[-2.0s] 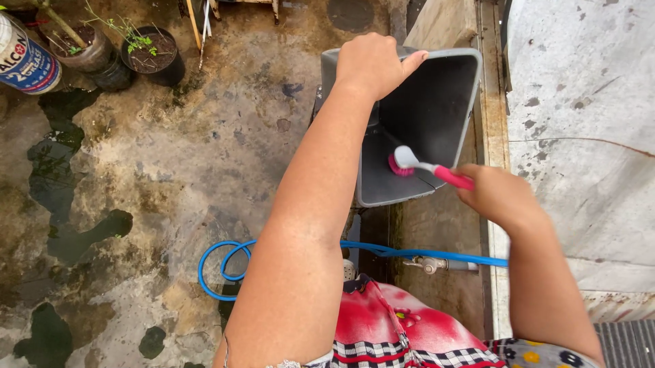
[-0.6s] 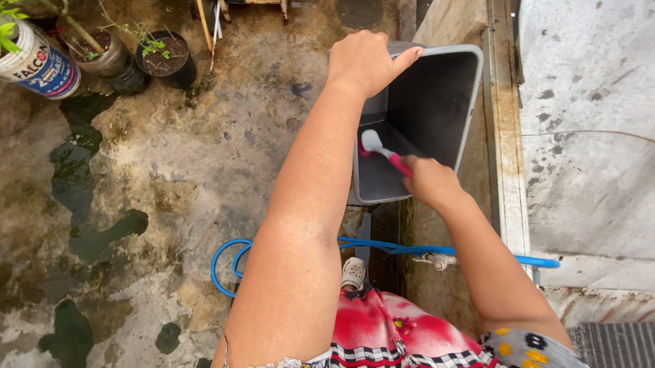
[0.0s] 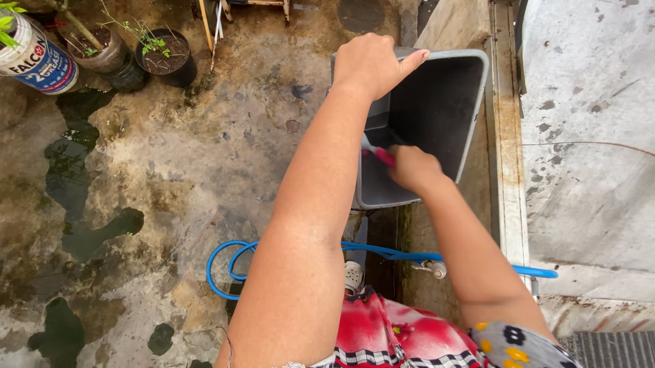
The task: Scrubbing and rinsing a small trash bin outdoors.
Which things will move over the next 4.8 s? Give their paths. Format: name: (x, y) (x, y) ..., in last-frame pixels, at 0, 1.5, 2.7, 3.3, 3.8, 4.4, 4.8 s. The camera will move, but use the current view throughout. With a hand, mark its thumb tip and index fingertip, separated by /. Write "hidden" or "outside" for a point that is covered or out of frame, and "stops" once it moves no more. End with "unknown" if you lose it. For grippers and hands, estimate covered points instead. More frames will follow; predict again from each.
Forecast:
pink and white scrub brush: (377, 151) (429, 189) (409, 154) (409, 173) (374, 140) (418, 183) (372, 153)
left hand: (427, 54)/(385, 59) (421, 49)/(380, 59) (412, 53)/(372, 60) (415, 50)/(375, 59) (417, 50)/(376, 58) (423, 47)/(381, 56) (422, 45)/(382, 56)
right hand: (393, 171)/(389, 154) (459, 216)/(453, 195) (433, 172)/(426, 166) (433, 203)/(432, 181) (388, 155)/(387, 143) (442, 214)/(440, 193) (379, 168)/(377, 153)

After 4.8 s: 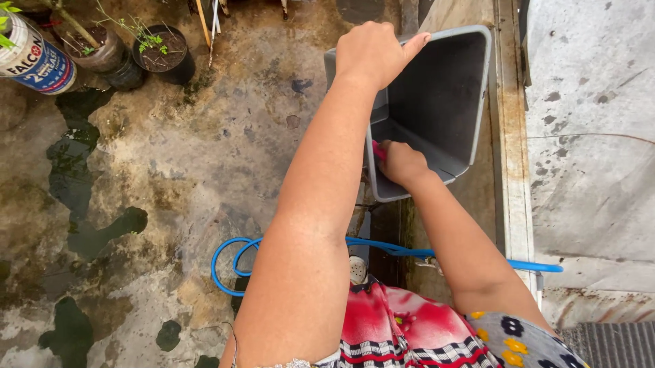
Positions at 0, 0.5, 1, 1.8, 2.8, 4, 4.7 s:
gray plastic trash bin: (418, 110) (414, 107) (418, 112) (422, 126) (419, 125) (424, 138) (426, 123)
pink and white scrub brush: (377, 149) (425, 185) (379, 151) (399, 151) (413, 134) (417, 194) (420, 171)
left hand: (428, 36)/(386, 49) (426, 36)/(385, 48) (430, 38)/(388, 48) (437, 57)/(393, 55) (370, 161)/(349, 117) (415, 100)/(380, 104) (408, 80)/(375, 91)
right hand: (384, 164)/(382, 149) (450, 214)/(450, 192) (384, 163)/(381, 149) (418, 177)/(414, 162) (434, 158)/(444, 150) (447, 218)/(446, 199) (450, 190)/(450, 172)

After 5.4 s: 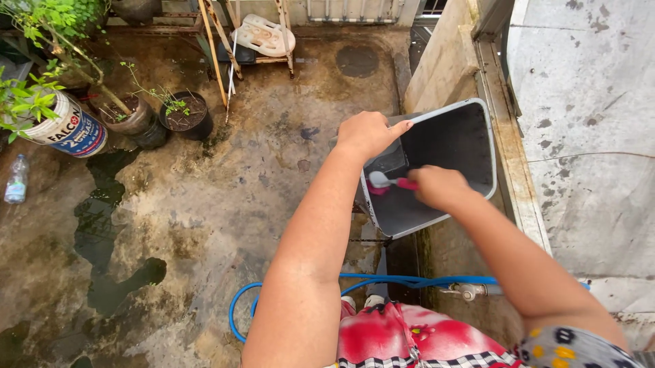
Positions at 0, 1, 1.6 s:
pink and white scrub brush: (395, 182) (437, 189) (415, 169)
right hand: (420, 194)/(415, 185) (465, 204)/(459, 190) (432, 176)/(424, 172)

